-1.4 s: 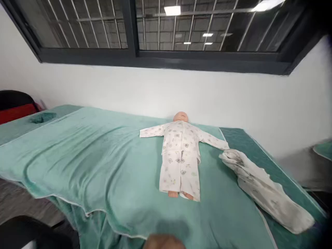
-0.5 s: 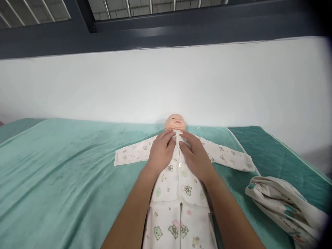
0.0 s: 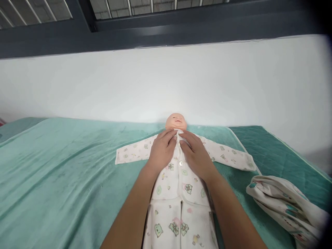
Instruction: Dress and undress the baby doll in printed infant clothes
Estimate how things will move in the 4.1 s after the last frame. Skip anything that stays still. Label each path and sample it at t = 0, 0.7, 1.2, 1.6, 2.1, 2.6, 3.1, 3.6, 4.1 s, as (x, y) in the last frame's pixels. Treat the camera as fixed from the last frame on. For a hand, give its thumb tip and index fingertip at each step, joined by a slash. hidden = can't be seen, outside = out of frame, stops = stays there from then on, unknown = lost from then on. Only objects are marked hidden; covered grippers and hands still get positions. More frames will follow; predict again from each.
left hand: (175, 137)/(180, 131) (177, 143)/(184, 140) (176, 149)/(180, 143) (177, 150)/(181, 144) (177, 149)/(182, 143) (177, 150)/(182, 143) (177, 150)/(182, 143) (179, 154)/(184, 152) (182, 166)/(181, 169)
right hand: (183, 142)/(178, 135) (188, 146)/(186, 144) (184, 156)/(180, 147) (186, 156)/(182, 148) (185, 158)/(178, 148) (186, 157)/(179, 148) (188, 157)/(181, 146) (189, 155)/(187, 156) (184, 165)/(185, 166)

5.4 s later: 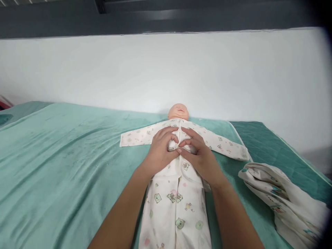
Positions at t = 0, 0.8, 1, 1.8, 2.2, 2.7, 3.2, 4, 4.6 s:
printed long-sleeved baby shirt: (179, 151) (179, 149) (197, 145) (220, 147) (208, 154) (209, 143) (148, 153) (150, 158) (213, 167)
left hand: (180, 148)/(179, 146) (176, 139)/(174, 142) (153, 127)/(152, 132) (155, 128)/(157, 124) (142, 128)/(147, 126) (145, 127)/(147, 125) (142, 127)/(147, 125) (148, 136)/(149, 128) (148, 139)/(156, 128)
right hand: (180, 148)/(180, 148) (182, 148)/(186, 149) (205, 139)/(208, 142) (197, 129)/(194, 126) (202, 127)/(199, 126) (154, 133)/(151, 131) (150, 135)/(146, 132) (152, 134)/(152, 132) (204, 137)/(199, 129)

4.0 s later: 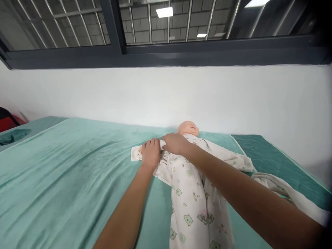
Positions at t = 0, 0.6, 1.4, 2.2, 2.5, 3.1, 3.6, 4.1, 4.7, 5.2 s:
baby doll with white cloth body: (189, 159) (188, 153) (184, 147) (182, 146) (180, 146) (175, 147) (181, 151) (186, 153) stops
printed long-sleeved baby shirt: (162, 169) (222, 178) (219, 170) (217, 170) (216, 166) (214, 163) (224, 171) stops
printed baby pants: (200, 206) (200, 206) (200, 206) (200, 206) (200, 206) (200, 206) (200, 206) (193, 206) (198, 214) (195, 222)
left hand: (159, 148)/(160, 141) (162, 151)/(168, 141) (211, 150)/(211, 148) (212, 154)/(213, 153) (206, 147)/(208, 145) (201, 144)/(204, 141) (220, 149)/(219, 145) (178, 146)/(175, 140) (187, 154)/(183, 157) (168, 162)/(171, 159)
right hand: (165, 146)/(164, 144) (212, 150)/(206, 142) (219, 148)/(219, 148) (220, 148)/(220, 149) (227, 146)/(226, 147) (229, 147)/(229, 148) (237, 144)/(234, 138) (198, 155)/(197, 143) (189, 158)/(195, 152) (210, 181)/(220, 195)

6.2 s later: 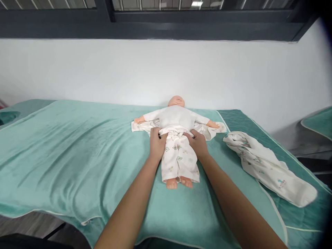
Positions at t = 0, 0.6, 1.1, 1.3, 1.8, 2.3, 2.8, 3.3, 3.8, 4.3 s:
printed baby pants: (179, 155) (180, 159) (178, 162) (178, 162) (177, 164) (176, 165) (176, 171) (183, 212) hidden hidden
left hand: (165, 133)/(164, 131) (166, 150)/(167, 152) (166, 148)/(165, 144) (165, 152)/(167, 149) (164, 159)/(166, 157) (163, 160)/(164, 154) (164, 180)/(166, 180) (173, 212)/(161, 213) unknown
right hand: (184, 133)/(195, 139) (185, 135)/(191, 140) (188, 162)/(193, 163) (186, 164)/(189, 159) (187, 157)/(191, 159) (190, 205)/(189, 166) (186, 190)/(190, 176) outside/(206, 220) unknown

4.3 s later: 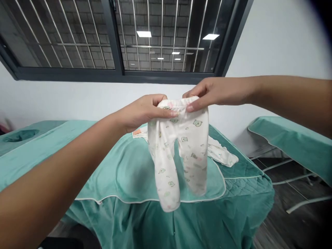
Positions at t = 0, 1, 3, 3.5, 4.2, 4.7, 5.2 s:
printed long-sleeved baby shirt: (143, 134) (143, 134) (143, 134) (143, 134) (164, 114) (184, 123) (133, 138)
printed baby pants: (178, 138) (162, 137) (144, 154) (144, 154) (163, 138) (183, 141) (140, 150)
left hand: (178, 117)/(167, 114) (165, 112)/(161, 105) (114, 127)/(118, 134) (112, 128)/(110, 130) (160, 135)/(162, 134) (169, 133)/(170, 129) (135, 155)/(128, 138)
right hand: (189, 113)/(189, 113) (167, 100)/(163, 107) unknown

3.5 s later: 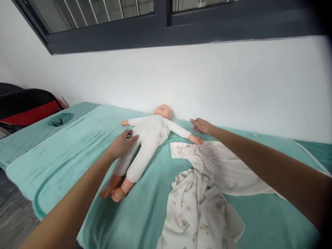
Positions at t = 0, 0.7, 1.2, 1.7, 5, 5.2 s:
baby doll with white cloth body: (151, 131) (155, 140) stops
printed long-sleeved baby shirt: (226, 168) outside hidden hidden outside outside
printed baby pants: (196, 211) outside hidden hidden outside outside
left hand: (140, 135)/(137, 133) outside unknown
right hand: (190, 120)/(193, 125) outside unknown

